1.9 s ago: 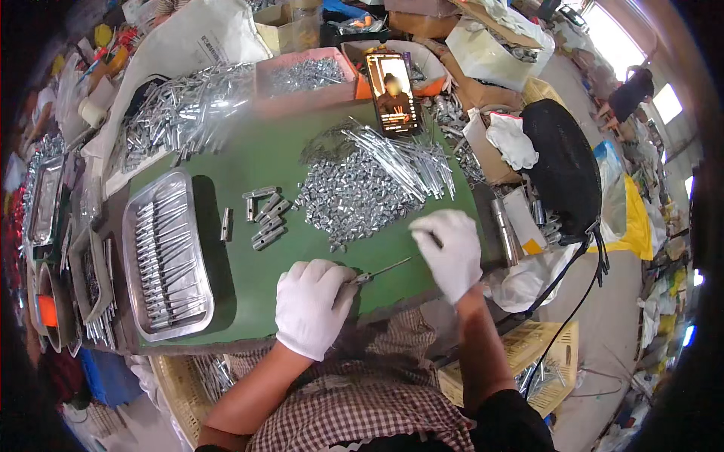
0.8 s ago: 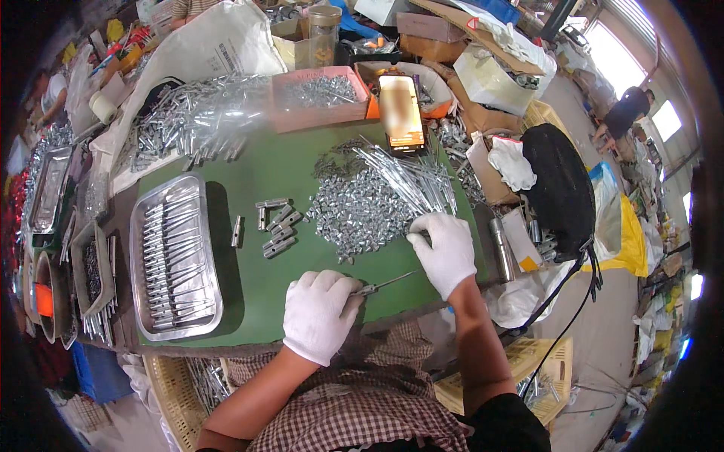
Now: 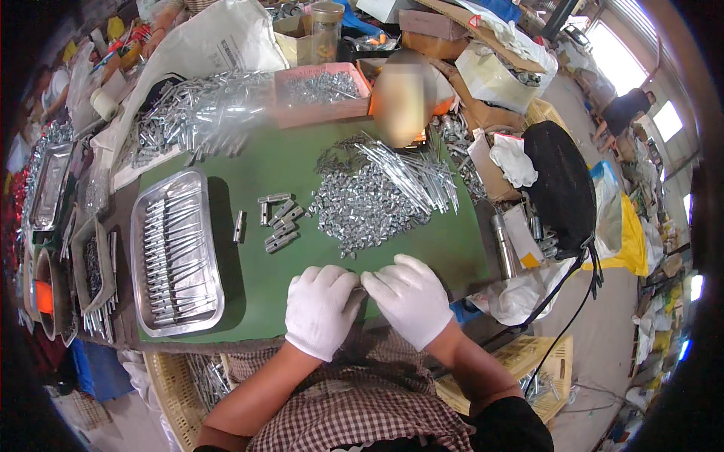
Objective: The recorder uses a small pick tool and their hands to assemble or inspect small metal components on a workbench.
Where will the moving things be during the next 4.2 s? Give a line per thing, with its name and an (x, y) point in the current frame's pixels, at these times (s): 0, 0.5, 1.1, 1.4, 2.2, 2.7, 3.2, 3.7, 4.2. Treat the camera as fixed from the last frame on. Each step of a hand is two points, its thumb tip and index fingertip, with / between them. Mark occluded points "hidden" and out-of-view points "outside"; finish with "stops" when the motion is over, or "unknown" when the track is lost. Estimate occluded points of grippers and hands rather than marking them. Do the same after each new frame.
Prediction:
cylindrical steel tapping tool: (503, 245) (486, 237) (425, 278) (499, 235) (503, 244) stops
metal sleeve with thin rod: (362, 288) (369, 283) (369, 282) (379, 282) (165, 274) (173, 304) hidden hidden hidden
slotted metal sleeve: (240, 226) (240, 226) (240, 226) (240, 226) (240, 226) (240, 226) (236, 223) (296, 257) (358, 288)
left hand: (357, 294)/(356, 284) (355, 289)/(357, 284) (360, 290)/(362, 279) (372, 295)/(374, 285) (162, 277)/(158, 270) (165, 312)/(170, 308) (228, 238)/(229, 226) (279, 275)/(278, 275) (347, 297)/(349, 291)
right hand: (377, 293)/(371, 281) (480, 259)/(497, 225) (418, 303)/(440, 257) (493, 248)/(509, 224) (454, 193)/(461, 189) (482, 184)/(483, 175) (411, 264)/(410, 255) (399, 276)/(391, 264) (398, 283)/(394, 278)

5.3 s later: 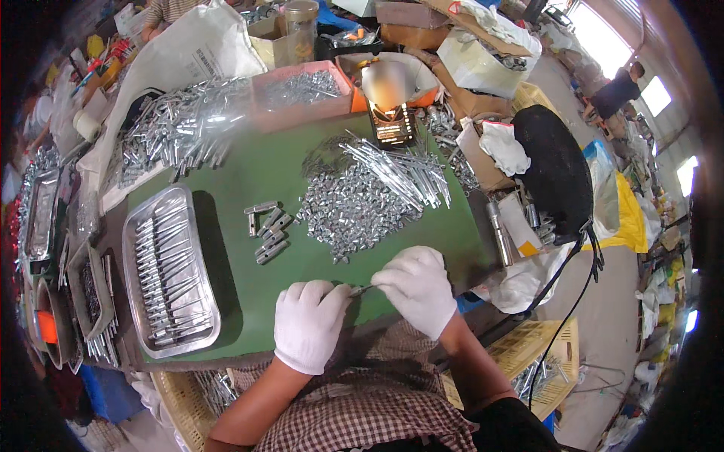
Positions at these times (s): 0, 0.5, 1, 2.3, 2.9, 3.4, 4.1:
cylindrical steel tapping tool: (499, 233) (499, 233) (499, 233) (499, 233) (468, 239) (469, 246) (494, 243)
slotted metal sleeve: (353, 292) (353, 291) (355, 291) hidden (356, 289) (360, 288) (159, 295)
thin metal rod: (371, 286) (386, 280) (386, 280) hidden (384, 278) (387, 274) hidden
left hand: (343, 302)/(346, 291) (343, 303)/(347, 291) (342, 303)/(346, 292) (338, 303)/(339, 295) (343, 298)/(346, 286) (353, 298)/(354, 284) (160, 303)/(153, 292)
right hand: (384, 287)/(380, 282) (410, 222)/(410, 220) (411, 222)/(413, 219) (354, 297)/(352, 292) (464, 250)/(477, 215) (463, 262)/(480, 229) (454, 176)/(458, 169)

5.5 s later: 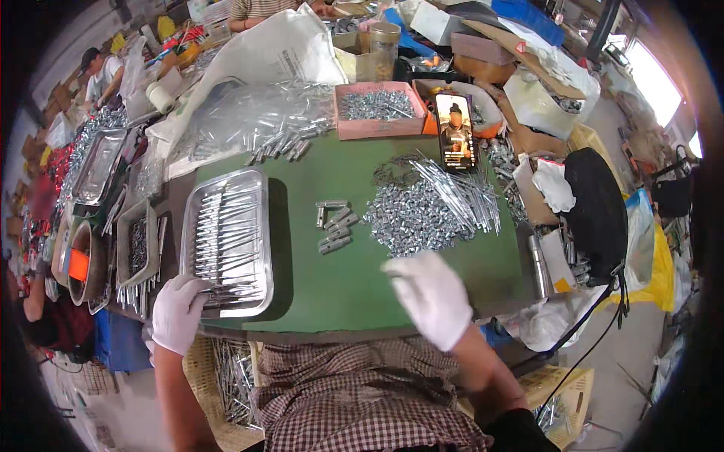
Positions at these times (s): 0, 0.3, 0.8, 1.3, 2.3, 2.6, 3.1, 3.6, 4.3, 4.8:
slotted metal sleeve: (335, 203) (335, 203) (335, 203) (335, 203) (335, 203) (335, 203) (334, 203) (413, 291) (409, 298) (409, 297)
thin metal rod: hidden hidden hidden hidden hidden (358, 305) (397, 300) (431, 290) (427, 294) (433, 293)
left hand: (201, 300)/(203, 289) (203, 299)/(206, 290) (202, 299)/(207, 291) (209, 304)/(209, 291) (206, 288)/(210, 279) (210, 290)/(209, 283) (324, 212)/(329, 204) (401, 305)/(406, 292) (397, 304)/(400, 296) (396, 306)/(395, 299)
right hand: (400, 285)/(394, 273) (262, 307)/(261, 301) (246, 295)/(247, 290) (235, 306)/(242, 293) (273, 290)/(276, 284) (355, 311)/(354, 304) (405, 313)/(400, 296) (444, 293)/(442, 289) (438, 296)/(436, 291) (433, 297)/(434, 289)

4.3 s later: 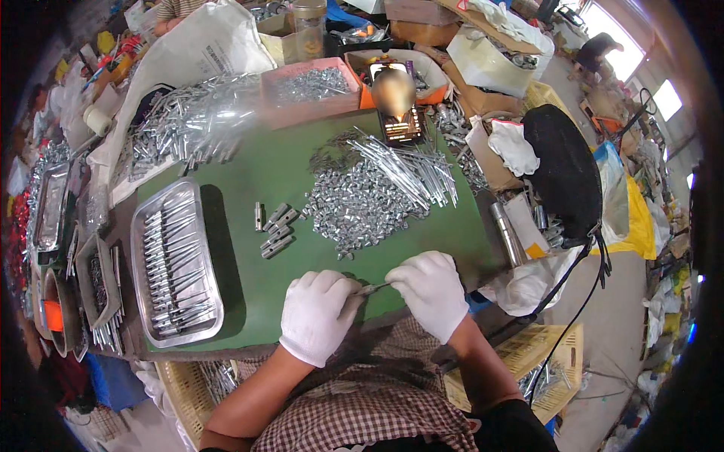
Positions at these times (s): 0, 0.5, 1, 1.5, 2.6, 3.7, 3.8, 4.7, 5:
cylindrical steel tapping tool: (506, 234) (506, 234) (506, 234) (506, 234) (506, 234) (506, 234) (506, 234) (428, 277) (408, 300)
right hand: (397, 284)/(394, 279) (392, 286)/(392, 277) (392, 284)/(390, 280) (394, 284)/(394, 280) (417, 223)/(417, 219) (375, 292)/(370, 277) (369, 295)/(362, 282) (432, 302)/(432, 261) (406, 324)/(418, 280)

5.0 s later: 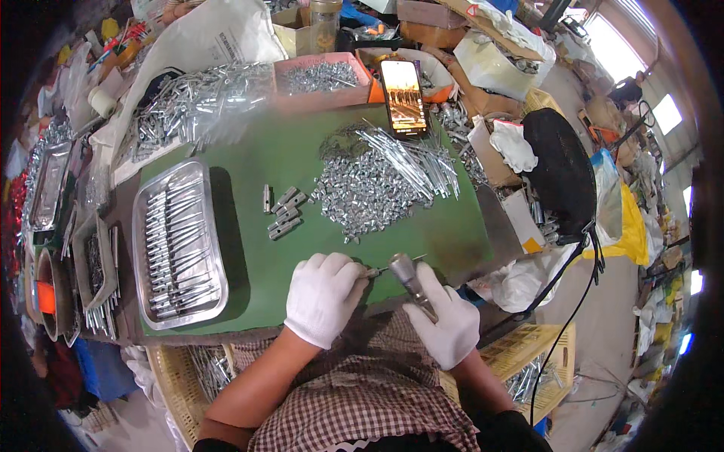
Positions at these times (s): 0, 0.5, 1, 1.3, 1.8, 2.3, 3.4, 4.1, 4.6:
cylindrical steel tapping tool: (413, 285) (407, 284) (500, 220) (504, 226) stops
slotted metal sleeve: (372, 272) (373, 272) (374, 275) (266, 261) (165, 280) (168, 281) hidden hidden hidden
thin metal rod: (400, 264) (407, 261) (400, 267) (304, 254) hidden hidden hidden hidden hidden
left hand: (359, 282)/(358, 277) (360, 283)/(357, 276) (367, 284)/(369, 274) (260, 271)/(258, 261) (159, 292)/(164, 287) (160, 281)/(163, 277) (166, 301)/(167, 288) (165, 305)/(162, 293) (224, 311)/(217, 289)
right hand: (409, 310)/(422, 266) (401, 309)/(423, 258) (494, 238)/(512, 211) (432, 246)/(434, 227) (423, 247)/(421, 233) (416, 248)/(416, 236) (197, 286)/(199, 281) (187, 297)/(183, 285) (253, 304)/(251, 294)

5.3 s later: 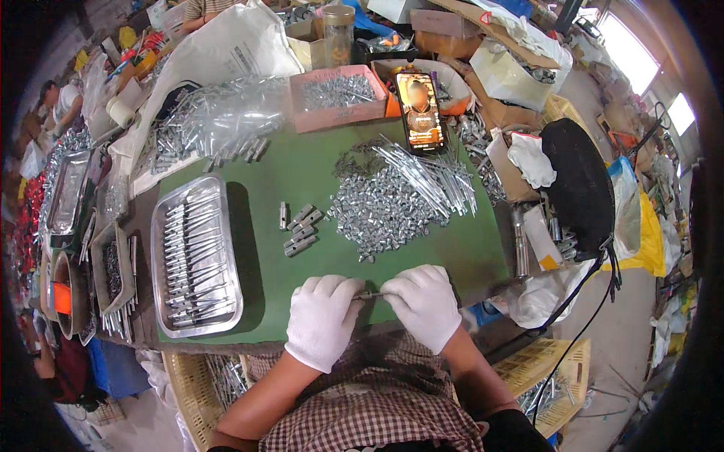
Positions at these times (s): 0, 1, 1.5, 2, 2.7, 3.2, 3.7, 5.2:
metal sleeve with thin rod: (369, 295) (365, 296) (363, 296) (359, 293) (365, 288) (362, 280) (367, 275) (184, 269)
left hand: (355, 304)/(357, 288) (347, 305)/(349, 293) (350, 303)/(349, 291) (354, 301)/(353, 290) (351, 300)/(354, 286) (350, 293)/(352, 278) (357, 287)/(357, 274) (181, 274)/(178, 268)
right hand: (388, 295)/(389, 291) (384, 296)/(383, 290) (386, 296)/(385, 292) (380, 307)/(368, 293) (448, 279)/(440, 265) (433, 281)/(422, 269) (401, 271)/(396, 264) (411, 276)/(410, 265)

